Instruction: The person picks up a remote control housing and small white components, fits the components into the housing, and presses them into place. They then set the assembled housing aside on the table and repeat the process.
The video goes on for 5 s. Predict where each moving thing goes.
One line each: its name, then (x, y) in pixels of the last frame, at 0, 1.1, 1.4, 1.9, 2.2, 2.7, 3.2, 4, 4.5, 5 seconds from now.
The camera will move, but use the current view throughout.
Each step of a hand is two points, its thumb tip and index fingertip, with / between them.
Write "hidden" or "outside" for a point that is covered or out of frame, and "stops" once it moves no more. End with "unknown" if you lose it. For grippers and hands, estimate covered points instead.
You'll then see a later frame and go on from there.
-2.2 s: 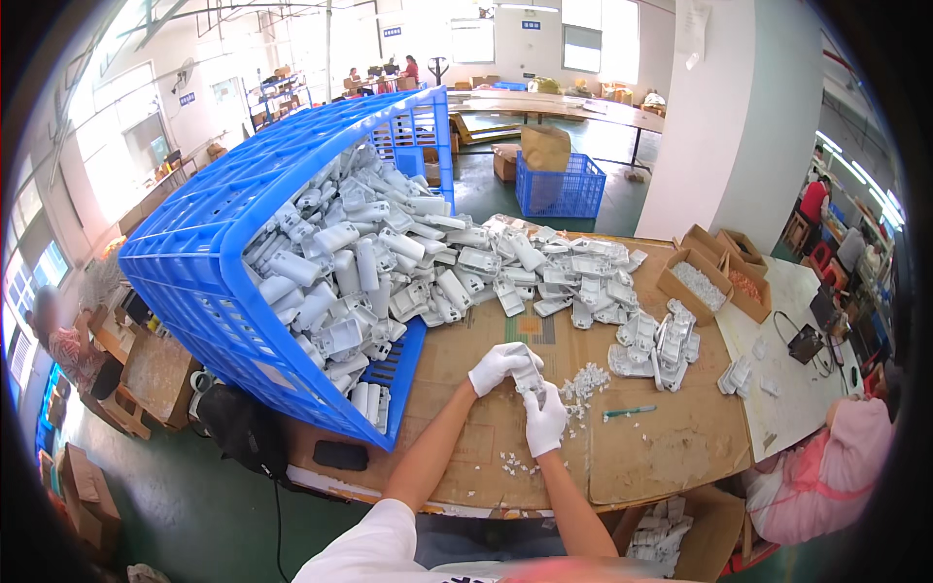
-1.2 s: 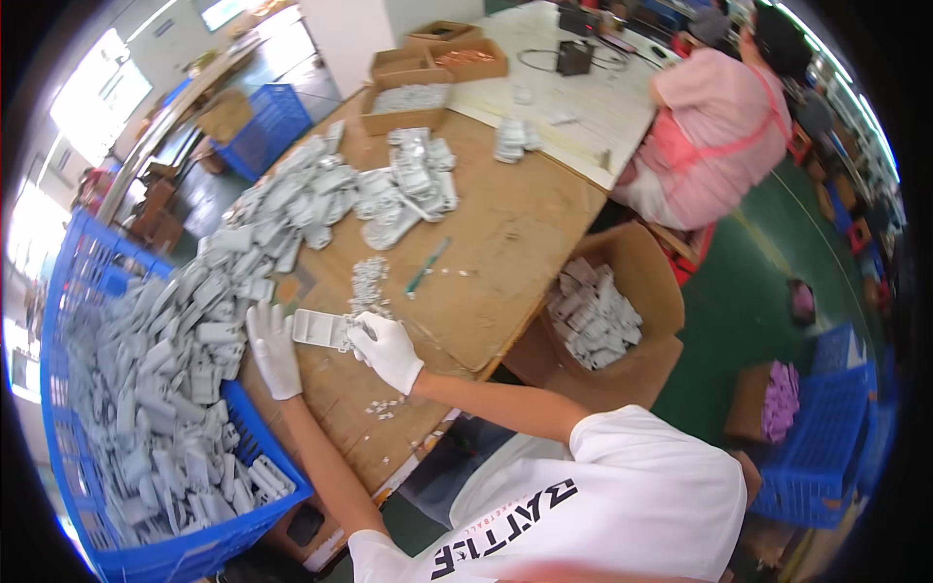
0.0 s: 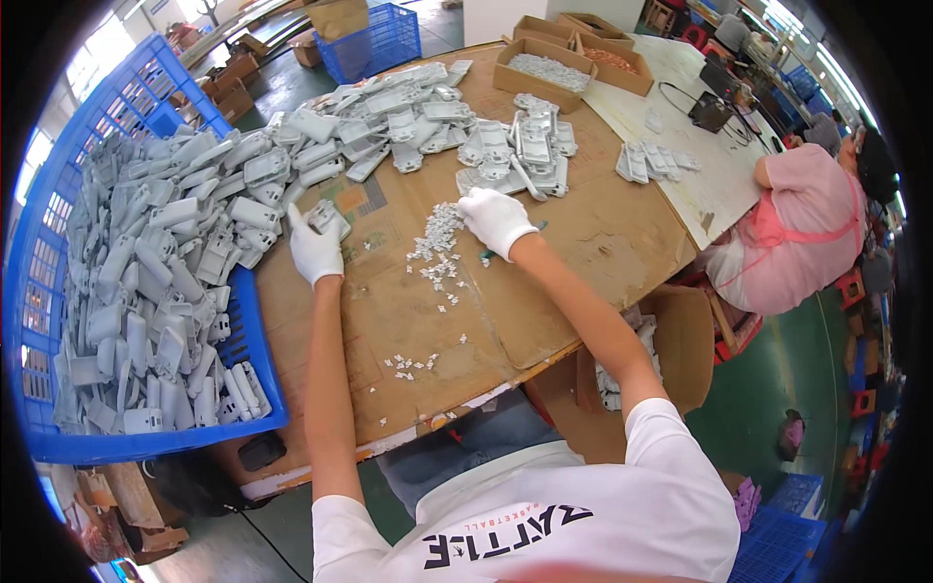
white remote control housing: (327, 222) (375, 255) (379, 263) (381, 264) (376, 261) (365, 273) (368, 270) (378, 266) (380, 275) (379, 282)
left hand: (333, 218)/(291, 201) (386, 263)/(366, 228) (391, 265)/(383, 243) (387, 257)/(378, 245) (384, 261)/(370, 240) (372, 256)/(368, 245) (378, 254)/(374, 246) (390, 256)/(383, 236) (394, 261)/(382, 235) (396, 262)/(391, 233)
right hand: (469, 215)/(469, 213) (390, 247)/(387, 239) (388, 243)/(385, 238) (388, 248)/(390, 247) (390, 256)/(380, 248) (384, 259)/(371, 247) (385, 255)/(365, 237) (392, 249)/(371, 226) (400, 253)/(368, 226) (407, 252)/(377, 230)

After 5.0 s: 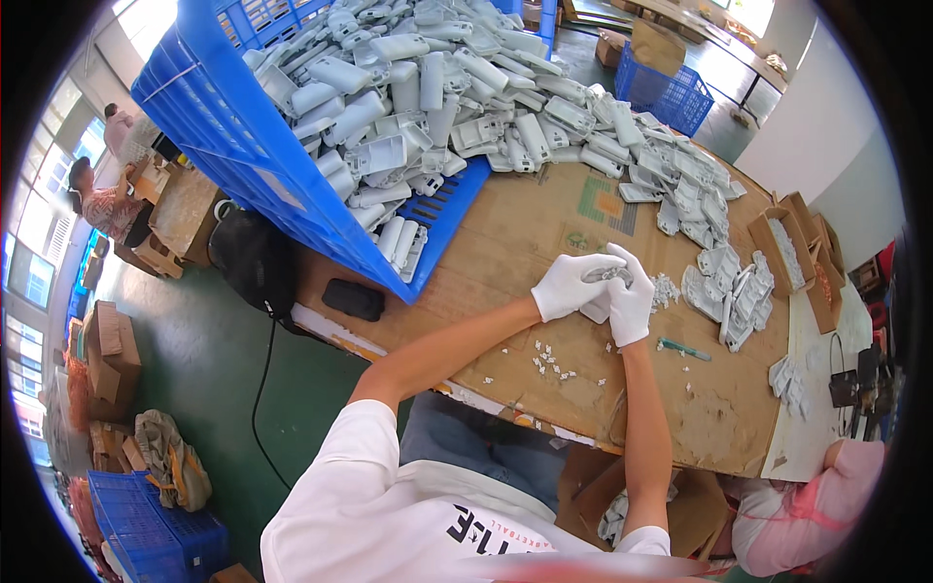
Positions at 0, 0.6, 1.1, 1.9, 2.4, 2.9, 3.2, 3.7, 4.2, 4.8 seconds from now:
white remote control housing: (601, 287) (609, 261) (716, 324) (813, 407) hidden hidden hidden hidden hidden hidden
white remote control housing: hidden hidden hidden (531, 130) (520, 122) (516, 120) (593, 175) (610, 274) (601, 282) (591, 285)
left hand: (606, 282)/(619, 260) (592, 258)/(594, 232) (646, 264)/(649, 236) (546, 180)/(549, 152) (531, 168)/(529, 147) (526, 143)/(517, 126) (575, 180)/(583, 171) (599, 254)/(614, 230) (594, 262)/(603, 253) (586, 280)/(603, 261)
right hand: (616, 283)/(612, 247) (594, 299)/(596, 284) (675, 326)/(679, 323) (683, 320)/(681, 318) (664, 297)/(666, 298) (673, 298)/(676, 301) (656, 279)/(659, 277) (613, 270)/(616, 269) (605, 266)/(611, 265) (595, 273)/(587, 261)

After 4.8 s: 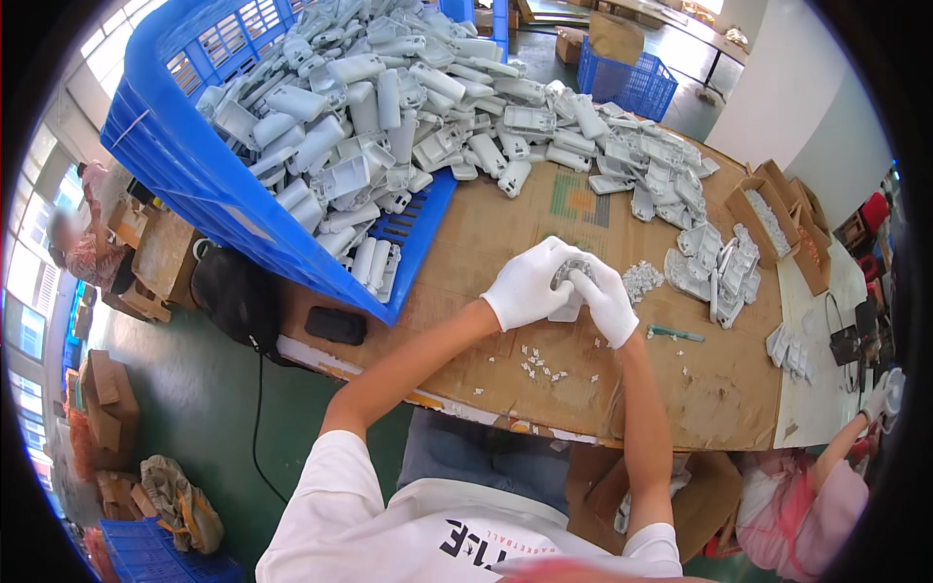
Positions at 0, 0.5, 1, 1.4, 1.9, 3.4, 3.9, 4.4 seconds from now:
white remote control housing: (570, 287) (558, 286) (568, 292) (574, 294) (574, 301) (807, 364) hidden hidden
white remote control housing: hidden hidden hidden hidden hidden (489, 150) (536, 244) (520, 242)
left hand: (565, 283)/(580, 261) (548, 284)/(567, 255) (552, 292)/(571, 261) (559, 294)/(577, 263) (562, 301)/(582, 273) (491, 167)/(492, 162) (525, 235)/(537, 225) (524, 243)/(533, 225)
right hand: (574, 274)/(565, 263) (564, 278)/(564, 242) (572, 290)/(562, 267) (571, 290)/(561, 267) (565, 286)/(554, 275) (733, 329)/(739, 322) (636, 301)/(638, 299) (623, 294)/(622, 287)

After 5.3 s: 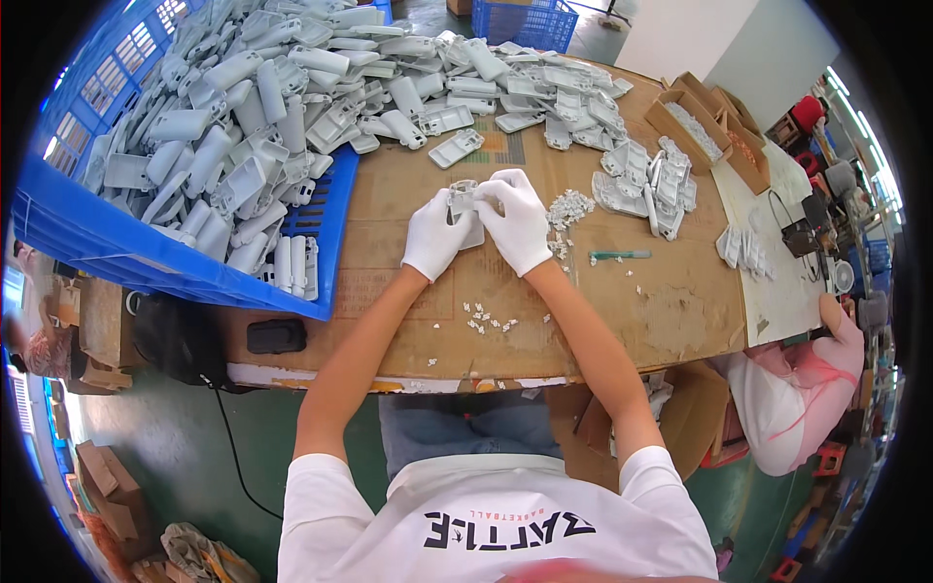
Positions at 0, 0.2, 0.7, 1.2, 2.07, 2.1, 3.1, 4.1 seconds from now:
white remote control housing: (466, 213) (452, 212) (475, 234) (483, 221) (482, 219) (481, 218) (626, 220) (762, 255)
white remote control housing: (455, 147) (455, 147) (455, 147) (455, 147) (455, 147) (455, 147) (455, 147) (461, 167)
left hand: (469, 210)/(458, 201) (463, 217)/(459, 208) (494, 226)/(487, 212) (484, 228)/(478, 215) (484, 224)/(482, 206) (484, 224)/(482, 205) (553, 194)/(554, 209) (451, 160)/(440, 145)
right hand: (480, 204)/(481, 196) (469, 207)/(469, 199) (498, 210)/(486, 190) (489, 219)/(476, 196) (486, 210)/(482, 203) (486, 210)/(482, 203) (600, 240)/(598, 229) (569, 216)/(577, 212)

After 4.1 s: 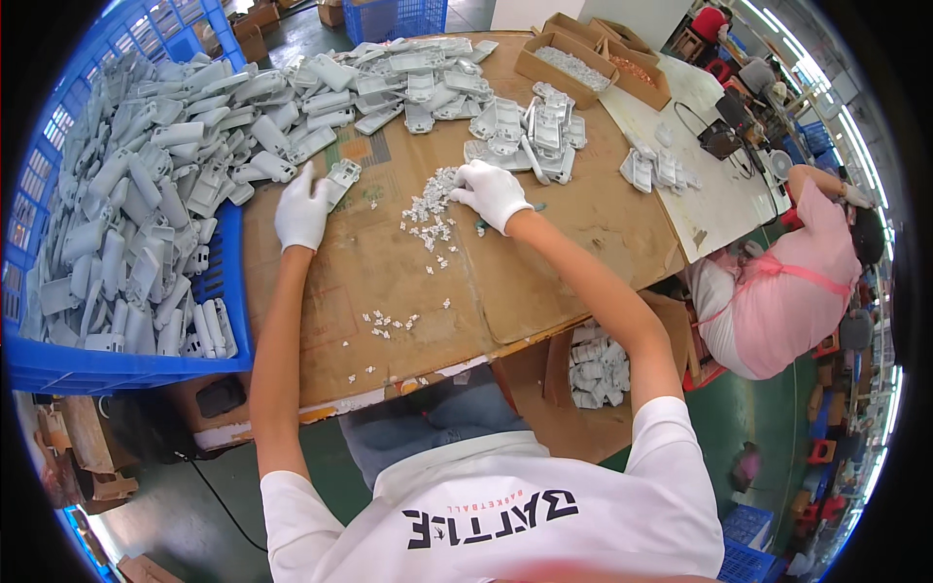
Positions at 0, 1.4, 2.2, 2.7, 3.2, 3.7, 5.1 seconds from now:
white remote control housing: (338, 182) (360, 217) (358, 222) (359, 223) (369, 218) (367, 218) (389, 185)
left hand: (326, 179)/(315, 168) (369, 212)/(360, 183) (362, 212)/(358, 190) (363, 216)/(360, 195) (375, 220)/(363, 183) (369, 213)/(363, 185) (362, 201)/(353, 158)
right hand: (455, 195)/(463, 188) (369, 199)/(370, 191) (369, 209)/(359, 187) (374, 212)/(358, 190) (385, 209)/(363, 182) (378, 206)/(364, 188) (410, 213)/(404, 202)

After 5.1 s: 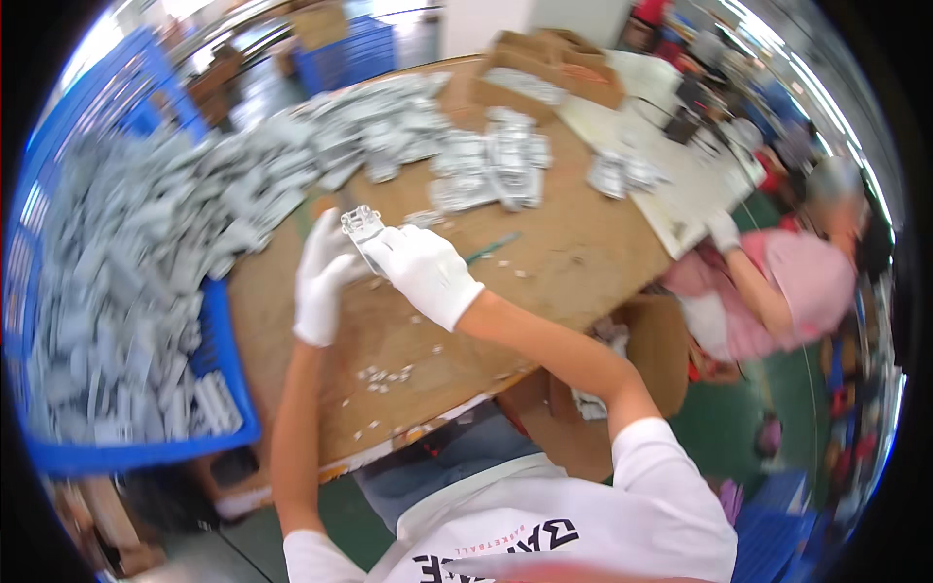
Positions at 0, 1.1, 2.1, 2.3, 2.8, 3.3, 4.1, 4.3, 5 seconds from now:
white remote control housing: (370, 239) (660, 182) hidden hidden hidden hidden hidden hidden hidden
white remote control housing: hidden (275, 229) (331, 279) (333, 274) (338, 271) (326, 274) (339, 277) (346, 274) (347, 271)
left hand: (347, 255)/(332, 211) (281, 240)/(281, 242) (328, 275)/(327, 262) (327, 267)/(311, 235) (336, 274)/(335, 254) (337, 269)/(325, 259) stops
right hand: (396, 260)/(388, 250) (468, 228)/(472, 222) (340, 249)/(340, 246) (335, 268)/(333, 266) (339, 266)/(333, 258) (335, 261)/(330, 255) (344, 265)/(333, 246) (346, 263)/(350, 244) (349, 263)/(342, 251)

